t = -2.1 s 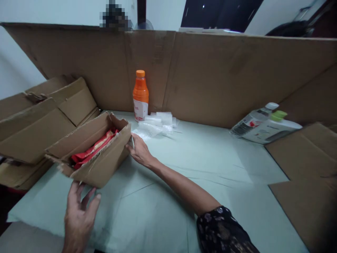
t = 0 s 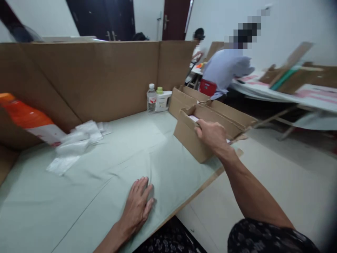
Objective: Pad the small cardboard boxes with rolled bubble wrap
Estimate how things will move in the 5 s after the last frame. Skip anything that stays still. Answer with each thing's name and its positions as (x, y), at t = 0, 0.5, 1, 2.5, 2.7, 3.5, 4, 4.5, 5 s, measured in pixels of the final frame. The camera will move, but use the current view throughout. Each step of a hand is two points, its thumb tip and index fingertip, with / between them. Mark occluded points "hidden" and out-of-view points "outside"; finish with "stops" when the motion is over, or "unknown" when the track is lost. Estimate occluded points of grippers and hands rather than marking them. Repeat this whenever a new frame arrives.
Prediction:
cardboard box with white and purple packs: (197, 135) (123, 161) (126, 158) (92, 158) (82, 143) stops
short bubble wrap sheet: (62, 164) (62, 164) (62, 164) outside outside (87, 194) (86, 210) (95, 197) (99, 198)
left hand: (150, 197)/(153, 186) (104, 190)/(92, 179) (101, 184)/(99, 181) outside outside (73, 180)/(74, 181) (61, 206)/(60, 207) (66, 210)/(44, 194) (53, 244)/(59, 221)
right hand: (197, 127)/(197, 125) (134, 158)/(130, 156) (144, 152)/(142, 147) (120, 156)/(122, 155) (125, 158)/(126, 154) (120, 149)/(120, 148) (111, 192)/(111, 192) (111, 183)/(104, 171) (131, 184)/(126, 173)

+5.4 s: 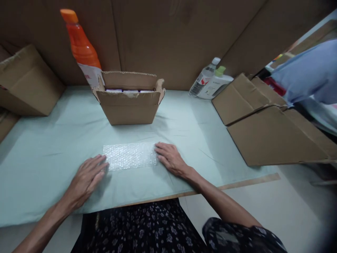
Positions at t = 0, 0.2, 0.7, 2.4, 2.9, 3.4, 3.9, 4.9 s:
cardboard box with white and purple packs: (130, 100) (130, 100) (130, 100) (130, 100) (130, 100) (133, 100) (129, 115) outside
short bubble wrap sheet: (131, 156) (131, 156) (132, 157) (130, 93) (134, 91) (132, 93) (129, 112) outside
left hand: (105, 171)/(111, 161) (103, 159)/(104, 149) (105, 169)/(112, 164) (112, 87)/(111, 86) (126, 88)/(114, 98) (114, 106)/(106, 95) (108, 136)/(95, 123) (20, 157)/outside
right hand: (155, 156)/(150, 149) (157, 149)/(155, 140) (163, 159)/(156, 158) (154, 96)/(150, 99) (144, 86)/(153, 92) (155, 108)/(155, 100) (153, 118)/(153, 115) (38, 146)/(35, 134)

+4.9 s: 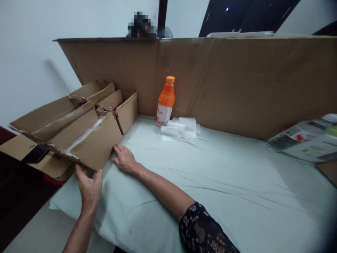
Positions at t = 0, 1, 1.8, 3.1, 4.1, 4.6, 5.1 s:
cardboard box with white and purple packs: (88, 142) hidden (116, 148) stops
cardboard box with white carton: (329, 174) (329, 174) outside (224, 150) (231, 157) stops
long bubble wrap strip: (171, 131) (171, 131) (171, 131) (171, 131) (160, 145) (169, 189) (180, 203)
left hand: (103, 167)/(80, 158) (189, 183)/(181, 173) (185, 181)/(184, 174) (182, 161)/(183, 148) (158, 142)/(157, 139) (156, 174)/(168, 174) (168, 208)/(161, 186)
right hand: (111, 159)/(112, 148) (269, 194)/(265, 184) outside (228, 177)/(229, 175) (227, 178)/(224, 169) (238, 211)/(231, 196) (242, 206)/(232, 195)

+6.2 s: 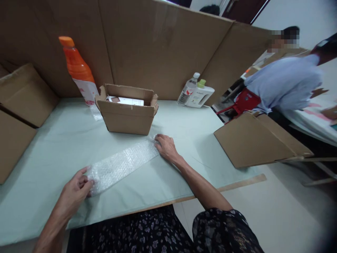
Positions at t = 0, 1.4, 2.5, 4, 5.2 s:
left hand: (96, 180)/(90, 167) (90, 161)/(92, 162) (118, 177)/(114, 163) (117, 173)/(118, 164) (126, 175)/(124, 169)
right hand: (156, 143)/(154, 139) (158, 153)/(153, 150) (144, 178)/(143, 164) (134, 179)/(130, 170) (131, 180)/(130, 170)

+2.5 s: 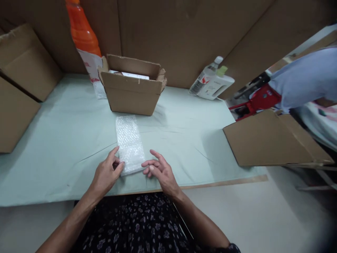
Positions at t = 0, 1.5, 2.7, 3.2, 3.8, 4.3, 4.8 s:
long bubble wrap strip: (130, 145) (132, 146) (130, 155) (133, 160) (137, 158) (160, 89) (160, 74)
left hand: (123, 160)/(119, 147) (122, 156)/(123, 148) (131, 160)/(129, 153) (132, 164)/(130, 154) (130, 162)/(133, 152) (126, 133)/(124, 124) (127, 131)/(128, 127)
right hand: (150, 164)/(148, 150) (138, 164)/(135, 155) (135, 165)/(135, 155) (133, 162)/(129, 153) (139, 161)/(135, 152) (171, 87)/(172, 85) (164, 74)/(164, 67)

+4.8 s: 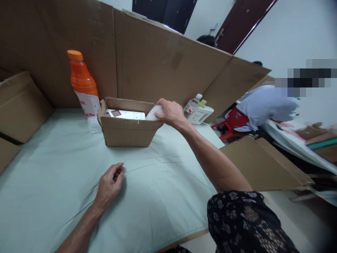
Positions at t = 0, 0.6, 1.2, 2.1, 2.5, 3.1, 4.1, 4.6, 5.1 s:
cardboard box with white carton: (130, 124) (130, 124) (130, 124) (122, 150) (87, 161) (64, 156) (67, 134) (63, 135) (52, 115)
long bubble wrap strip: (154, 113) (150, 118) (150, 118) (145, 137) (120, 142) (102, 141) (89, 141) (73, 150) (59, 121)
left hand: (123, 172)/(124, 166) (124, 172)/(126, 167) (109, 139)/(97, 124) (100, 180)/(86, 164) (60, 198)/(43, 187) (35, 183)/(15, 172) (47, 152)/(50, 146) (43, 148)/(50, 146) unknown
right hand: (158, 114)/(157, 107) (150, 116)/(148, 114) (154, 136)/(154, 125) (151, 154)/(150, 151) (128, 161)/(125, 155) (110, 166)/(106, 151) (98, 155)/(99, 143) (83, 165)/(86, 148) (65, 144)/(75, 128)

